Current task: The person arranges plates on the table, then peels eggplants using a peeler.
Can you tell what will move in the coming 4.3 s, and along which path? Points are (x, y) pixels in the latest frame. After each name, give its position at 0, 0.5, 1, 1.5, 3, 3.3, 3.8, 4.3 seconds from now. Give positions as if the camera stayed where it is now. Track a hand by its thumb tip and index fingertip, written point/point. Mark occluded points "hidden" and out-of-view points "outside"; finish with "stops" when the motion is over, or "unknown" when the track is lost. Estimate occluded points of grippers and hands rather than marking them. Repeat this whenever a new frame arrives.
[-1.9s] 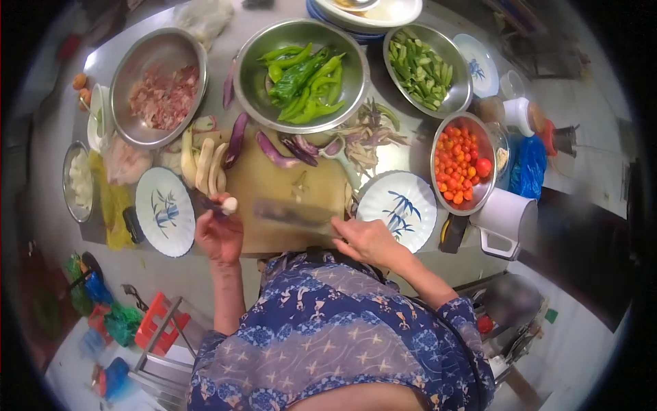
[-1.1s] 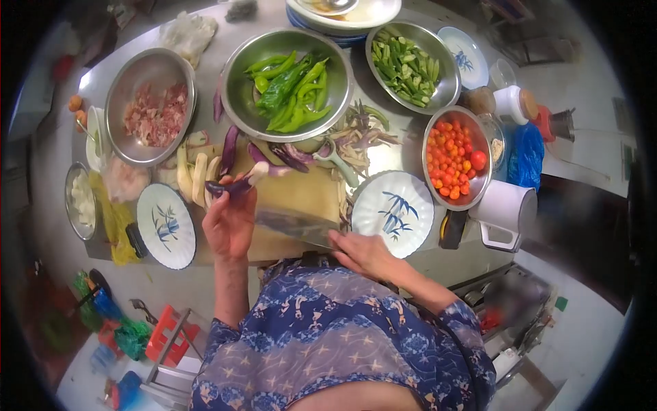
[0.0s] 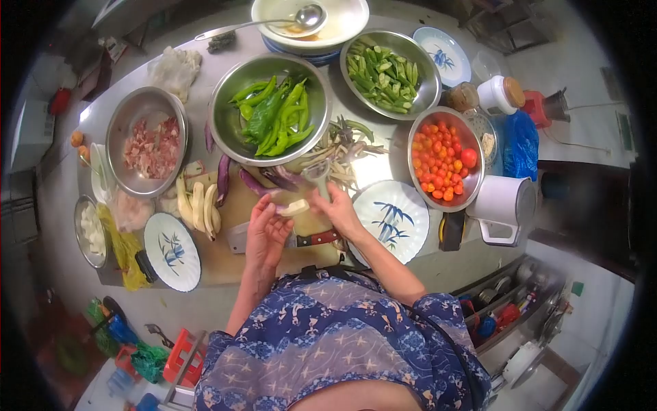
pale green peeler: (320, 179) (342, 174) (354, 175) (331, 213) (326, 178) (315, 189) (323, 193) (349, 163)
long curved eggplant: (288, 207) (312, 191) (296, 187) (313, 200) (319, 165) (316, 156) (328, 159) (317, 155)
left hand: (271, 206)/(269, 196) (296, 188)/(298, 183) (284, 190)/(298, 182) (303, 201)/(311, 195) (306, 173)/(315, 159) (302, 158)/(318, 149) (322, 143)/(342, 144) (315, 135)/(331, 133)
right hand: (316, 191)/(316, 191) (324, 195)/(321, 188) (343, 198)/(342, 185) (336, 228)/(348, 225) (323, 198)/(340, 171) (317, 202)/(330, 173) (328, 208)/(341, 182) (352, 178)/(366, 153)

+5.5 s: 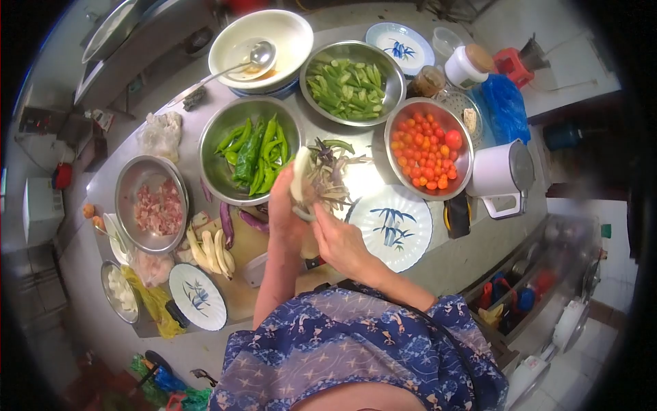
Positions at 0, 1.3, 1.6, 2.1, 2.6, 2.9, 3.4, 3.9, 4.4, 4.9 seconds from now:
pale green peeler: (305, 213) (320, 175) (313, 174) (304, 193) (317, 213) (308, 175) (300, 185) (305, 224) (303, 180) (302, 214)
long curved eggplant: (300, 180) (297, 194) (302, 201) (303, 190) (289, 169) (300, 191) (301, 192) (290, 171) (301, 197) (285, 176)
left hand: (285, 171)/(297, 166) (295, 181)/(302, 170) (298, 181)/(304, 171) (296, 173)/(306, 166) (271, 158)/(284, 148) (290, 170)/(303, 162) (293, 175)/(304, 165) (274, 156)/(288, 149) (288, 171)/(302, 159) (265, 161)/(274, 151)
right hand: (315, 226)/(316, 202) (329, 187)/(339, 161) (321, 189)/(328, 165) (312, 205)/(319, 184) (324, 231)/(326, 211) (317, 188)/(325, 158) (309, 195)/(318, 169) (315, 237)/(317, 216) (314, 191)/(319, 167) (312, 230)/(314, 207)

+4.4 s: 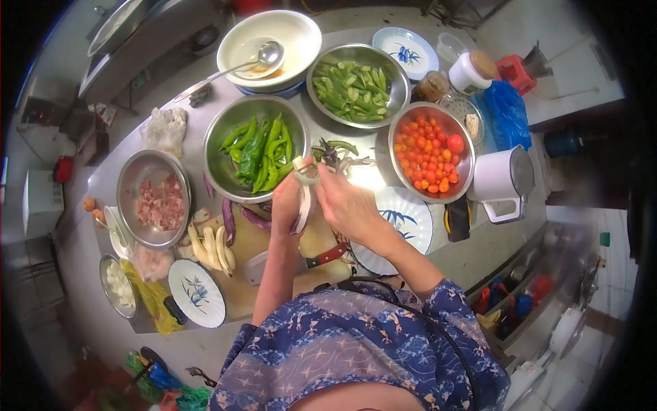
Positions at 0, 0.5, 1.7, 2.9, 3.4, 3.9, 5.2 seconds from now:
pale green peeler: (308, 178) (306, 212) (303, 188) (297, 185) (297, 205) (297, 197) (307, 193)
long curved eggplant: (305, 195) (289, 174) (292, 181) (285, 174) (279, 170) (283, 174) (301, 185)
left hand: (293, 169)/(307, 158) (270, 159)/(279, 149) (281, 162)/(289, 146) (269, 159)/(274, 139) (259, 152)/(258, 133) (269, 158)/(273, 140) (295, 165)/(305, 155)
right hand: (319, 190)/(324, 166) (316, 228)/(318, 205) (314, 203)/(314, 180) (307, 200)/(314, 169) (302, 218)/(311, 188) (303, 210)/(313, 177) (316, 206)/(321, 181)

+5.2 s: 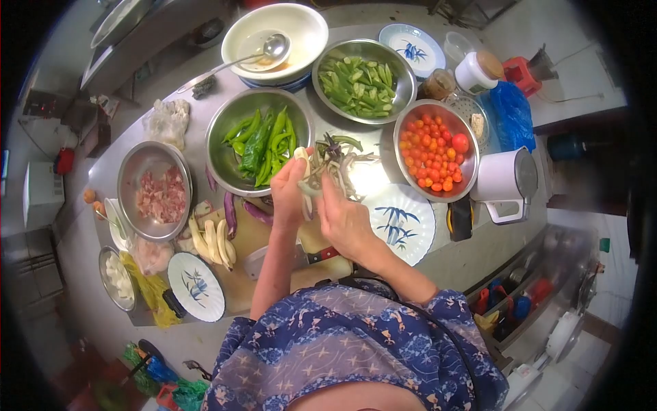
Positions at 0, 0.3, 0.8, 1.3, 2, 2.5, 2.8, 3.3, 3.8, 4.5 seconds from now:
pale green peeler: (311, 188) (305, 225) (298, 220) (294, 202) (306, 222) (282, 192) (294, 227) (299, 208) (293, 205) (313, 230)
long curved eggplant: (305, 180) (277, 174) (269, 175) (279, 170) (268, 178) (286, 183) (272, 176) (294, 173) (287, 172) (270, 188)
left hand: (299, 159)/(310, 150) (260, 148)/(277, 140) (246, 153)/(257, 137) (266, 155)/(263, 138) (244, 156)/(258, 145) (267, 158)/(278, 151) (254, 149)/(266, 142) (291, 152)/(296, 143) (278, 151)/(295, 139) (247, 160)/(257, 155)
right hand: (320, 201)/(326, 176) (316, 232)/(319, 204) (308, 232)/(308, 202) (306, 216)/(311, 180) (313, 234)/(314, 203) (294, 204)/(298, 179) (311, 233)/(310, 207) (311, 218)/(316, 191) (306, 216)/(305, 188) (323, 239)/(323, 211)

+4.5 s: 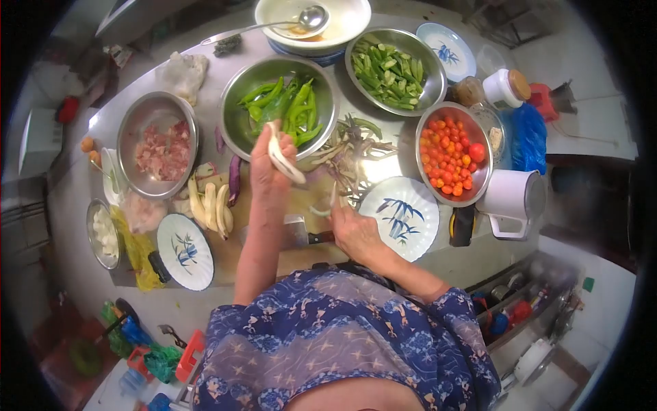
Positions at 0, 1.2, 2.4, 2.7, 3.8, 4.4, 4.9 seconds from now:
pale green peeler: (322, 210) (336, 200) (321, 164) (328, 188) (340, 181) (304, 205) (301, 218)
long curved eggplant: (280, 159) (237, 206) stops
light purple eggplant: (257, 178) (257, 178) (312, 183) (323, 159) (319, 147) (289, 159) (280, 167)
left hand: (266, 125)/(277, 122) (271, 189)/(255, 187) (306, 166)/(313, 154) (320, 147)/(326, 138) (306, 128)/(319, 121) (273, 144)/(284, 135) (265, 152)/(272, 141)
right hand: (331, 221)/(337, 192) (351, 212)/(342, 193) (325, 179)/(335, 150) (332, 200)/(339, 178) (345, 194)/(347, 175) (313, 216)/(318, 192) (312, 225)/(317, 201)

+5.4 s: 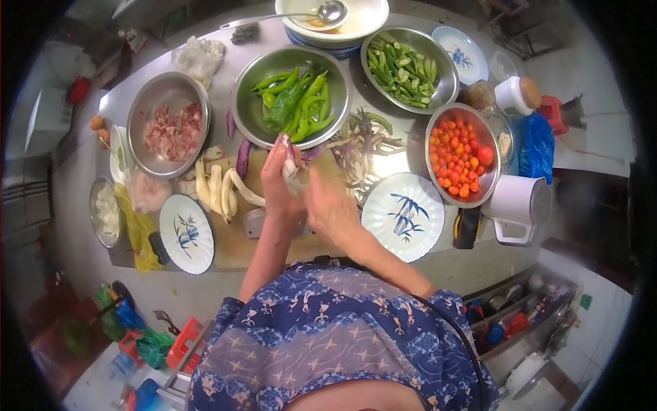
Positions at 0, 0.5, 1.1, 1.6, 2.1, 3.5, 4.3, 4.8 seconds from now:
pale green peeler: (298, 183) (308, 182) (337, 179) (312, 183) (324, 190) (310, 162) (309, 189) (337, 174)
light purple eggplant: (289, 162) (294, 166) (297, 153) (301, 151) (308, 165) (300, 183) (304, 176) (301, 165)
left hand: (279, 148)/(289, 141) (285, 151)/(304, 140) (289, 133)/(302, 123) (300, 129)/(306, 120) (305, 142)/(324, 140) (285, 153)/(304, 144) (292, 152)/(304, 143) (283, 142)/(304, 136)
right hand: (307, 193)/(314, 169) (315, 197)/(322, 176) (341, 192)/(349, 168) (319, 193)/(327, 166) (337, 205)/(334, 174) (322, 177)/(325, 149) (323, 200)/(322, 180) (347, 189)/(349, 168)

